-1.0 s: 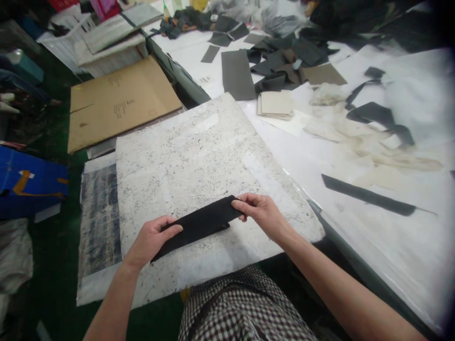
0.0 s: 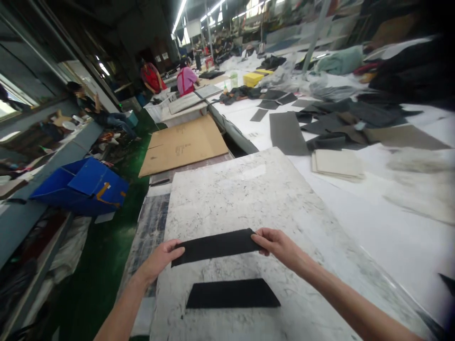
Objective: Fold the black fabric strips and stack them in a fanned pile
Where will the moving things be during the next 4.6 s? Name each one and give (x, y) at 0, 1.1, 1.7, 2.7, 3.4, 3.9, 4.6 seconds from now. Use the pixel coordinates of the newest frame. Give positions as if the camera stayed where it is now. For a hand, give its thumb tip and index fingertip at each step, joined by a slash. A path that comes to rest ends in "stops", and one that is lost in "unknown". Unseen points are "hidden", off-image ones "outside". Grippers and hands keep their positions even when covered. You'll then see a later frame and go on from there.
black fabric strip: (216, 245) (192, 171) stops
black fabric strip: (232, 294) (232, 294) (232, 294) (232, 294) (240, 291) (210, 285) (150, 235)
left hand: (186, 247)/(189, 249) (179, 173)/(178, 176) (170, 177)/(168, 173) (251, 294)/(253, 294) (245, 289)/(245, 290) (197, 261)/(204, 253) (163, 220)/(161, 212)
right hand: (252, 234)/(260, 246) (209, 166)/(211, 169) (220, 165)/(219, 159) (300, 340)/(287, 327) (271, 339)/(256, 310) (276, 340)/(253, 307) (221, 257)/(215, 236)

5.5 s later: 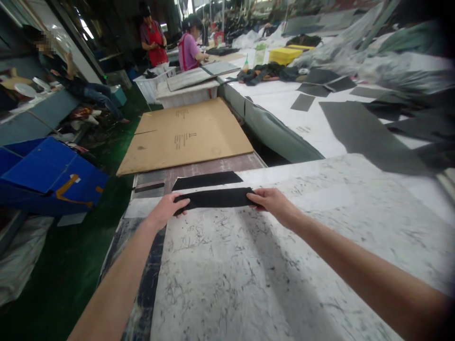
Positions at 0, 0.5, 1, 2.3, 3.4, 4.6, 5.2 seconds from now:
black fabric strip: (215, 198) (208, 183) stops
black fabric strip: hidden hidden hidden hidden hidden outside (237, 258)
left hand: (192, 201)/(190, 201) (184, 187)/(179, 191) (185, 187)/(179, 191) outside outside outside (224, 266)/(219, 259)
right hand: (248, 194)/(251, 202) (239, 178)/(242, 181) (240, 181)/(242, 183) outside unknown

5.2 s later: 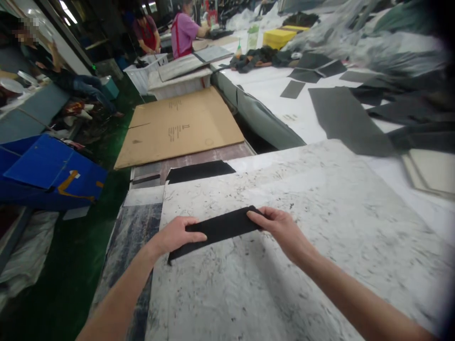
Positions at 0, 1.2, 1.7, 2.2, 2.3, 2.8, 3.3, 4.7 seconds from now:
black fabric strip: (215, 228) (205, 177) stops
left hand: (206, 237)/(204, 233) (181, 180)/(176, 184) (181, 180)/(175, 185) (181, 180)/(180, 180) (181, 184)/(185, 182) outside outside unknown
right hand: (249, 213)/(251, 221) (233, 172)/(236, 176) (233, 171)/(238, 173) (236, 170)/(240, 167) (242, 169)/(244, 164) (399, 306)/(385, 290) unknown

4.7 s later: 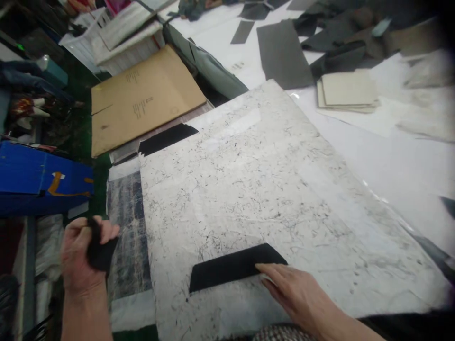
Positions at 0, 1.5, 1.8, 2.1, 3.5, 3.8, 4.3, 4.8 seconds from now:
black fabric strip: (235, 266) (235, 266) (235, 266) (235, 266) (235, 266) (235, 266) (246, 280) (264, 263)
right hand: (270, 279)/(255, 265) (195, 128)/(200, 132) (197, 129)/(201, 133) (198, 129)/(201, 133) (308, 223)/(297, 216) (353, 294)/(332, 281) (332, 316)/(302, 299) (291, 300)/(274, 280)

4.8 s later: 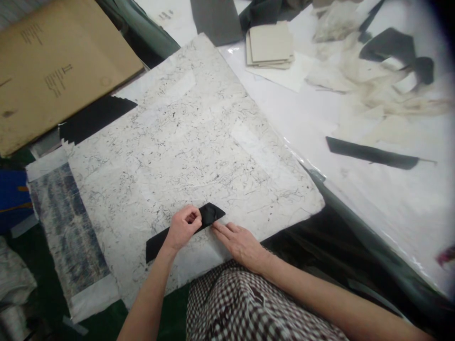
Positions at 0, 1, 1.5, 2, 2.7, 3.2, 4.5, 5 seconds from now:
black fabric strip: (199, 219) (177, 229) (164, 255) (158, 254) (118, 283) (58, 267) (114, 148) (108, 125)
left hand: (200, 218)/(200, 221) (142, 227)/(153, 217) (24, 284)/(36, 273) (139, 261)/(141, 248) (107, 276)/(110, 256) (13, 271)/(24, 253) (87, 163)/(95, 163) (77, 137)/(84, 142)
right hand: (224, 241)/(212, 230) (225, 238)/(208, 228) (225, 238)/(207, 229) (222, 238)/(207, 229) (223, 238)/(207, 228) (195, 233)/(186, 222) (125, 119)/(136, 127) (130, 105)/(139, 112)

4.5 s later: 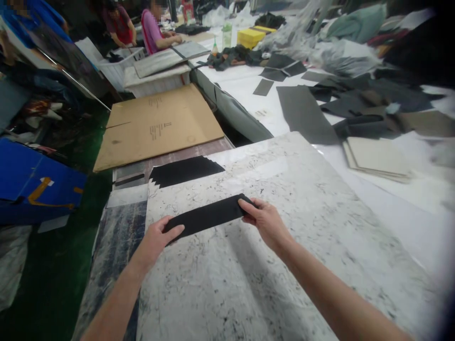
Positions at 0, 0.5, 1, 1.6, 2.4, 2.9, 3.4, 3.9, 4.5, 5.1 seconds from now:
black fabric strip: (208, 215) (197, 181) (194, 177) stops
left hand: (183, 227)/(183, 224) (170, 185)/(169, 189) (171, 183)/(168, 190) (171, 183)/(168, 191) (173, 188)/(177, 186) (238, 318)/(242, 302) outside outside outside outside
right hand: (242, 199)/(241, 204) (227, 173)/(229, 179) (225, 168)/(228, 175) (225, 168)/(229, 174) (230, 166)/(236, 163) unknown

